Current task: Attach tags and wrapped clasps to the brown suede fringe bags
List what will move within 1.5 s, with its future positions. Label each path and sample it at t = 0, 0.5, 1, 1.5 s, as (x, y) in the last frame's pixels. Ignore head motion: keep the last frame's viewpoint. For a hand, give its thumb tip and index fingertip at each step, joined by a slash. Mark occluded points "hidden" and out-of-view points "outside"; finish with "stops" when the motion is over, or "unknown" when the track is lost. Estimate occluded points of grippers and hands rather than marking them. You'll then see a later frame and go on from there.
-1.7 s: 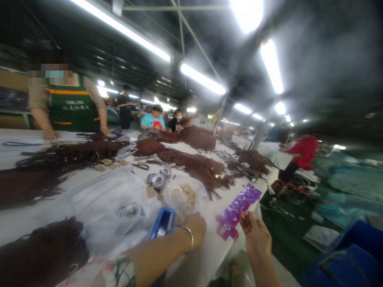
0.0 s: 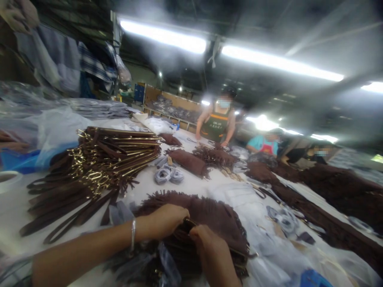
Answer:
right hand: (198, 234)/(194, 239) (196, 222)/(192, 226) (193, 222)/(188, 225) (191, 225)/(184, 225)

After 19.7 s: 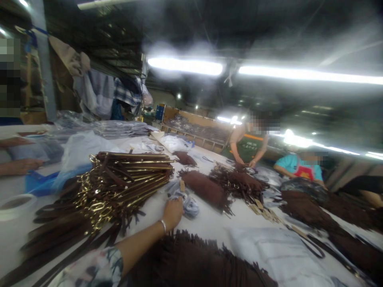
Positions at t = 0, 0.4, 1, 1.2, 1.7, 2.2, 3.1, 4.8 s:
plastic-wrapped coiled strap with gold clasp: (175, 194) (180, 258) (163, 285) (155, 286) (162, 286) (166, 286) outside (170, 281)
brown suede fringe bag: (197, 265) (197, 265) (197, 265) (197, 265) outside outside outside outside
left hand: (185, 210)/(184, 204) outside/(190, 257) outside outside outside outside outside outside

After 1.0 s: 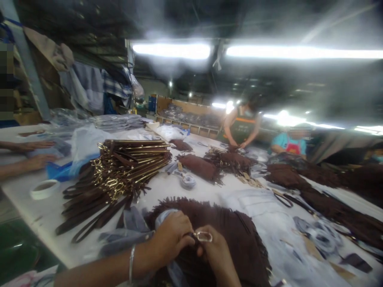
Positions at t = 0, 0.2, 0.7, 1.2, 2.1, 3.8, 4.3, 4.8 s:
plastic-wrapped coiled strap with gold clasp: (169, 219) (163, 220) (168, 220) (171, 220) (174, 220) (174, 220) (175, 217) (176, 214)
brown suede fringe bag: (212, 239) (212, 239) (214, 238) (214, 237) (211, 238) (206, 232) (209, 233) (211, 234)
left hand: (193, 241)/(192, 240) (181, 227)/(183, 226) (180, 239)/(187, 236) (184, 246)/(194, 242) (198, 239)/(201, 242) (203, 250)/(202, 255) unknown
right hand: (199, 234)/(198, 240) (198, 233)/(197, 239) (194, 241)/(196, 248) (195, 240)/(197, 247) (206, 246)/(208, 245) unknown

